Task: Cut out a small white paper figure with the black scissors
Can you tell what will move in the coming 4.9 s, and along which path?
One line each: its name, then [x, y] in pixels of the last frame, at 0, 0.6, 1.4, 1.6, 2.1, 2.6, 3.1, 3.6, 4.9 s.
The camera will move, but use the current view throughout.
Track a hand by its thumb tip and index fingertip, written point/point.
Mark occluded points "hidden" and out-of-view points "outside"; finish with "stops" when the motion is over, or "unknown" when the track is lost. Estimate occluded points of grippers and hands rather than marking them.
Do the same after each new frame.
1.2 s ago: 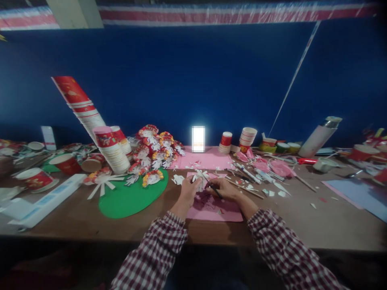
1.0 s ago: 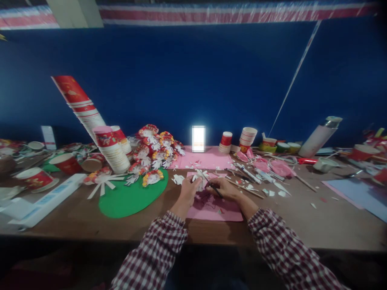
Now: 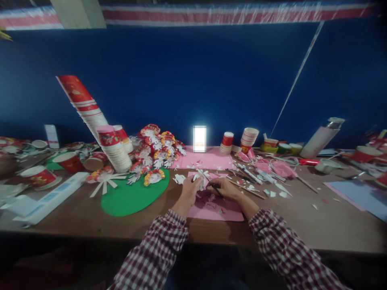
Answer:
left hand: [204, 177]/[202, 179] [204, 178]/[203, 179] [205, 177]/[204, 178] [205, 177]/[204, 178] [205, 175]/[204, 178] [206, 170]/[205, 172] stops
right hand: [206, 191]/[209, 193] [206, 189]/[208, 192] [206, 188]/[208, 191] [205, 188]/[207, 191] [206, 189]/[209, 191] [208, 184]/[214, 188] stops

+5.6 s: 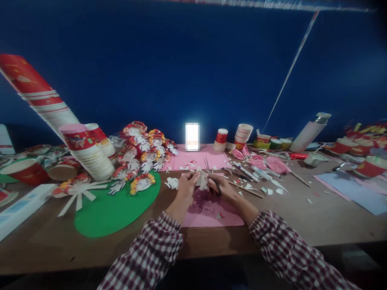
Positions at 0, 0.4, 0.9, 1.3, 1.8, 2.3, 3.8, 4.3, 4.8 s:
black-handled scissors: [210, 176] [219, 172] [220, 171] [218, 169] [224, 175] [221, 175] [202, 183] [204, 182] [205, 181]
small white paper figure: [202, 180] [206, 182] [206, 180] [196, 174] [186, 180] [190, 181] [192, 182] stops
left hand: [202, 172]/[201, 175] [204, 174]/[205, 178] [204, 179]/[202, 176] [193, 175]/[188, 173] [183, 182]/[180, 177] [187, 186]/[184, 177] [190, 184]/[186, 177] [196, 188]/[192, 181] [196, 189]/[194, 181]
right hand: [206, 182]/[206, 185] [209, 179]/[209, 173] [212, 173]/[212, 171] [218, 176]/[220, 169] [221, 181]/[227, 166] [220, 181]/[223, 176] [196, 193]/[196, 185] [197, 191]/[198, 183] [198, 191]/[199, 182]

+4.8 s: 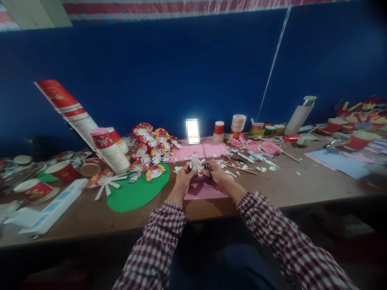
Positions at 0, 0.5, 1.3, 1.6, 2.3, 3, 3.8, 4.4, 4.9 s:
black-handled scissors: [206, 164] [206, 163] [205, 163] [205, 163] [206, 163] [200, 172] [202, 166] stops
small white paper figure: [197, 165] [196, 165] [196, 165] [196, 165] [194, 164] [179, 159] [187, 160] stops
left hand: [199, 170]/[197, 165] [197, 169]/[195, 165] [197, 168]/[195, 165] [197, 168]/[194, 165] [197, 169]/[193, 164] [184, 163]/[179, 164] [192, 160]/[188, 162] [195, 161]/[191, 163] [195, 162]/[191, 165]
right hand: [201, 172]/[201, 166] [201, 172]/[201, 166] [201, 172]/[200, 166] [201, 172]/[201, 165] [200, 171]/[200, 165] [197, 179]/[195, 173] [197, 172]/[199, 174] stops

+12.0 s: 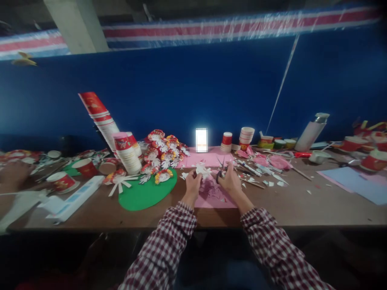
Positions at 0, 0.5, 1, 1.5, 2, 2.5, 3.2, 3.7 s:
black-handled scissors: [221, 169] [219, 173] [225, 185] [228, 191] stops
small white paper figure: [203, 170] [204, 176] stops
left hand: [201, 174]/[202, 171] [204, 180]/[203, 177] [216, 205]/[215, 198] [196, 168]/[196, 165] [196, 161]/[193, 158] [192, 158]/[191, 157] [193, 160]/[193, 161] [196, 157]/[195, 155]
right hand: [215, 173]/[225, 163] [219, 181]/[220, 174] [230, 190]/[230, 190] [195, 199]/[192, 191] [177, 222]/[174, 218] [174, 233]/[170, 223] [157, 248]/[155, 221] [175, 211]/[176, 195]

